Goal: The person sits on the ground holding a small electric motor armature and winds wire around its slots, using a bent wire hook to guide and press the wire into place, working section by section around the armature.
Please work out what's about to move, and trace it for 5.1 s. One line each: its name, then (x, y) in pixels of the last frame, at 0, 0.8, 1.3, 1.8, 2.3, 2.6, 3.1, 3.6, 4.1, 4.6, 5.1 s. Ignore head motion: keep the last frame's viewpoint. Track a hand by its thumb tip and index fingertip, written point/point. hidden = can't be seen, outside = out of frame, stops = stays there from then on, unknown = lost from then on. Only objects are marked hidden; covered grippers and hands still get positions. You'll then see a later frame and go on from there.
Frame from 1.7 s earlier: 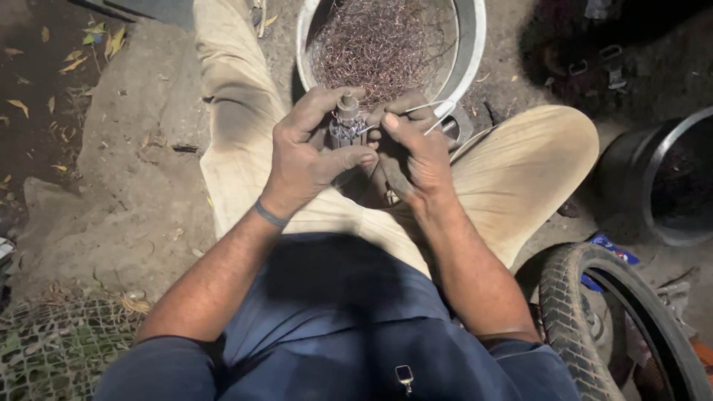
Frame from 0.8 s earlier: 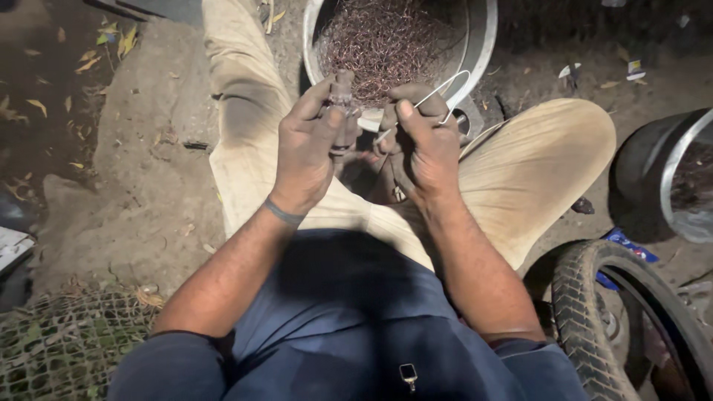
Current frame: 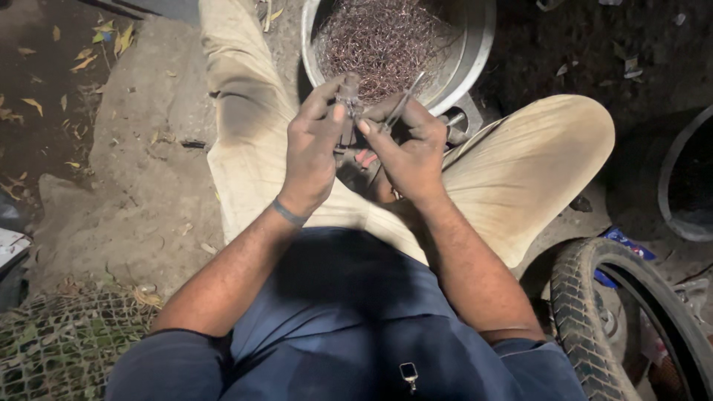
small electric motor armature: (348, 118) (310, 111) (318, 119) (331, 126) (336, 123) (346, 125) (360, 130) (346, 129) (339, 127) (340, 135) (341, 136)
bent wire hook: (402, 102) (370, 94) (395, 110) (458, 100) (426, 69) (455, 61) (450, 84) (444, 100) (431, 113) (433, 120) (428, 127)
left hand: (340, 108)/(348, 80) (286, 82)/(324, 73) (289, 79)/(337, 82) (314, 101)/(345, 97) (318, 109)/(349, 85) (342, 134)/(356, 87) (373, 149)/(357, 91) (373, 145)/(350, 100) (354, 142)/(352, 89) (369, 149)/(342, 91) (368, 145)/(351, 107)
right hand: (363, 124)/(369, 120) (347, 144)/(351, 112) (358, 131)/(364, 125) (417, 114)/(423, 109) (409, 102)/(425, 96) (458, 77)/(443, 81) (415, 93)/(408, 84) (396, 106)/(401, 97) (384, 113)/(386, 104) (387, 113)/(399, 112) (382, 122)/(398, 124)

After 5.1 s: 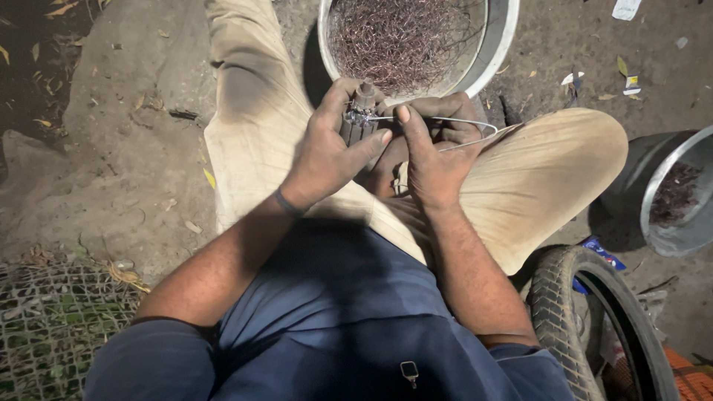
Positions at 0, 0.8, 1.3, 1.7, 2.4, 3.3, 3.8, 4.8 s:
small electric motor armature: (359, 123) (370, 121) (370, 124) (371, 128) (375, 123) (348, 94) (353, 85) (364, 108)
bent wire hook: (452, 123) (465, 119) (463, 121) (460, 110) (451, 105) (410, 124) (401, 131) hidden
left hand: (387, 135)/(373, 92) (387, 142)/(369, 82) (393, 146)/(369, 83) (391, 151)/(374, 84) (379, 138)/(387, 94) (340, 91)/(344, 69) (340, 91)/(343, 57) (367, 114)/(362, 81)
right hand: (404, 112)/(420, 116) (420, 104)/(440, 108) (415, 110)/(436, 112) (412, 108)/(428, 107) (416, 109)/(427, 105) (379, 129)/(380, 106) (381, 122)/(390, 125) (379, 110)/(387, 89)

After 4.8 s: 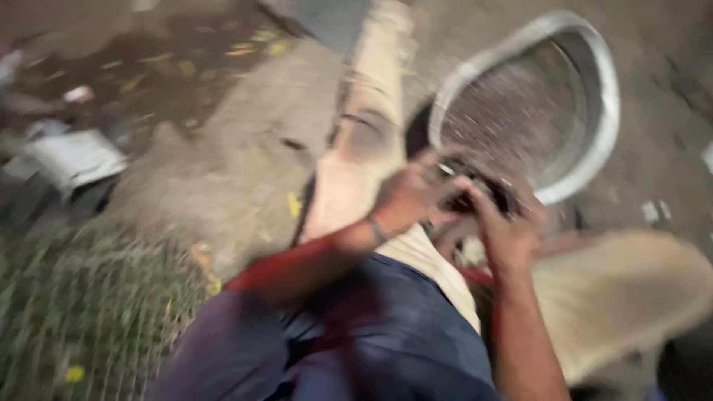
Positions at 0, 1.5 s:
small electric motor armature: (457, 184) (445, 176)
left hand: (459, 189)/(460, 161) (441, 151)/(464, 158)
right hand: (473, 189)/(485, 174) (489, 192)/(492, 192)

